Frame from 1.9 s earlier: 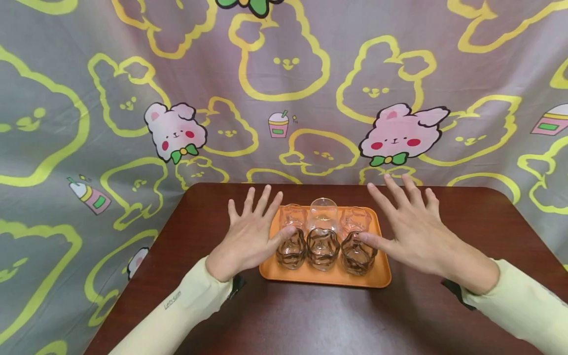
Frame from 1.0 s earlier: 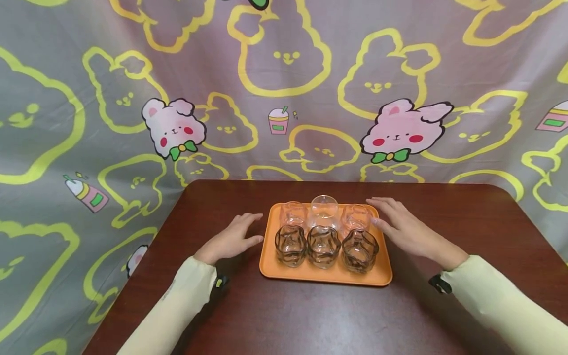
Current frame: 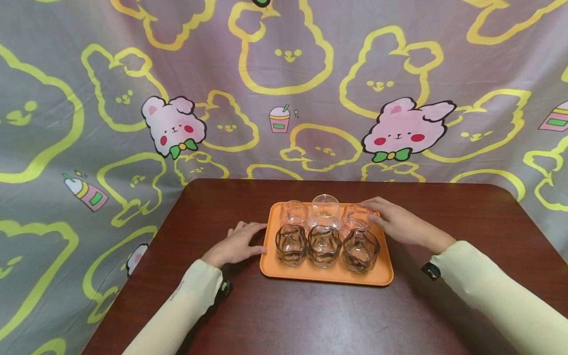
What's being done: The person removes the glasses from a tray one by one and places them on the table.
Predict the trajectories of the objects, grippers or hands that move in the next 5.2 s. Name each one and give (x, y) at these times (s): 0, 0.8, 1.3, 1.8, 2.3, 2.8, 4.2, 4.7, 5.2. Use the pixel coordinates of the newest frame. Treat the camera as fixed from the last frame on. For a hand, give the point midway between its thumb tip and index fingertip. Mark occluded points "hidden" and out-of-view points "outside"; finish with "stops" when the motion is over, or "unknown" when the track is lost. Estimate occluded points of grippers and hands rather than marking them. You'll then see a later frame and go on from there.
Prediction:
pink faceted glass: (357, 216) (358, 214) (360, 213) (362, 210) (386, 202) (400, 200) (394, 202) stops
right hand: (364, 212) (362, 210) (359, 210) (362, 207) (387, 196) (401, 193) (398, 197) (382, 194) (344, 198)

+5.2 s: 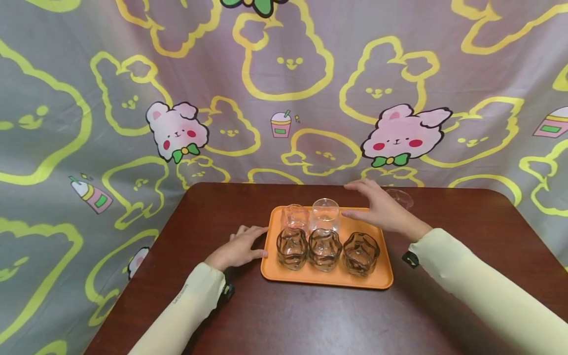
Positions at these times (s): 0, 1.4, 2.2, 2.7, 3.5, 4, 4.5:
clear gold-rimmed glass: (325, 215) (331, 214) (365, 199) (398, 202) (436, 214) (433, 209) (430, 207)
right hand: (344, 202) (327, 211) (365, 190) (401, 192) (443, 204) (437, 200) (434, 199)

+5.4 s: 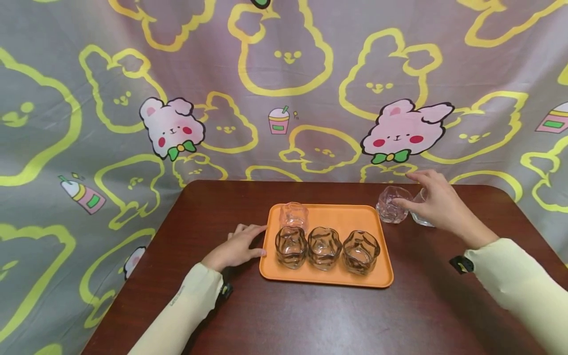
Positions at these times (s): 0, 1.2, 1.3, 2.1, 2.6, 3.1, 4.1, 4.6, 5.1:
pink faceted glass: (293, 216) (293, 216) (293, 216) (295, 213) (296, 212) (296, 211) (335, 196) (396, 212) (418, 239)
right hand: (402, 190) (308, 205) (303, 207) unknown

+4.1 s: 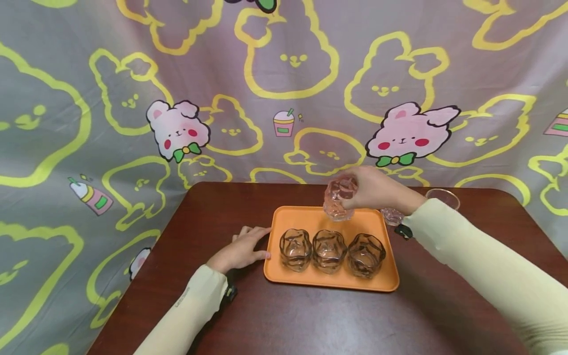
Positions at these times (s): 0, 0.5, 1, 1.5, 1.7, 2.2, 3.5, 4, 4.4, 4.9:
pink faceted glass: (340, 198) (402, 214) (424, 242) (414, 237) (411, 235) (411, 232) stops
smoky dark faceted glass: (366, 255) (366, 255) (366, 255) (366, 255) (366, 255) (366, 255) (366, 255) (366, 255) (368, 255) (380, 257)
right hand: (337, 193) (402, 209) (425, 237) (414, 233) (411, 230) (410, 229) (370, 251) (362, 251) (362, 252) (377, 251)

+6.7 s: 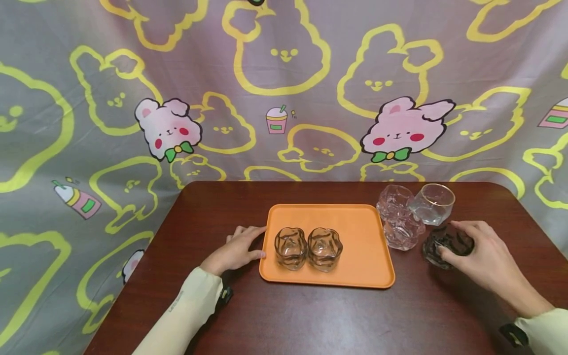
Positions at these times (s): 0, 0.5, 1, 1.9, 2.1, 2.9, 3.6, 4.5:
smoky dark faceted glass: (446, 247) (444, 235) stops
right hand: (447, 238) (443, 230) (442, 226) (390, 230) (373, 233) (324, 241) stops

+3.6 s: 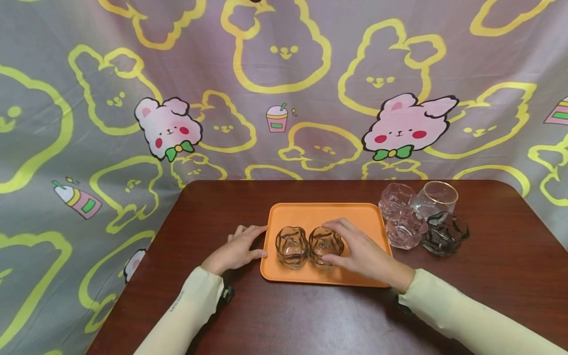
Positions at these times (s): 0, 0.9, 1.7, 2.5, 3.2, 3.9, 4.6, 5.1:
smoky dark faceted glass: (326, 248) (329, 249) (378, 252) (433, 269) (426, 267) (424, 262) stops
right hand: (322, 242) (324, 244) (375, 247) (432, 265) (425, 264) (425, 258) (425, 258) (420, 249)

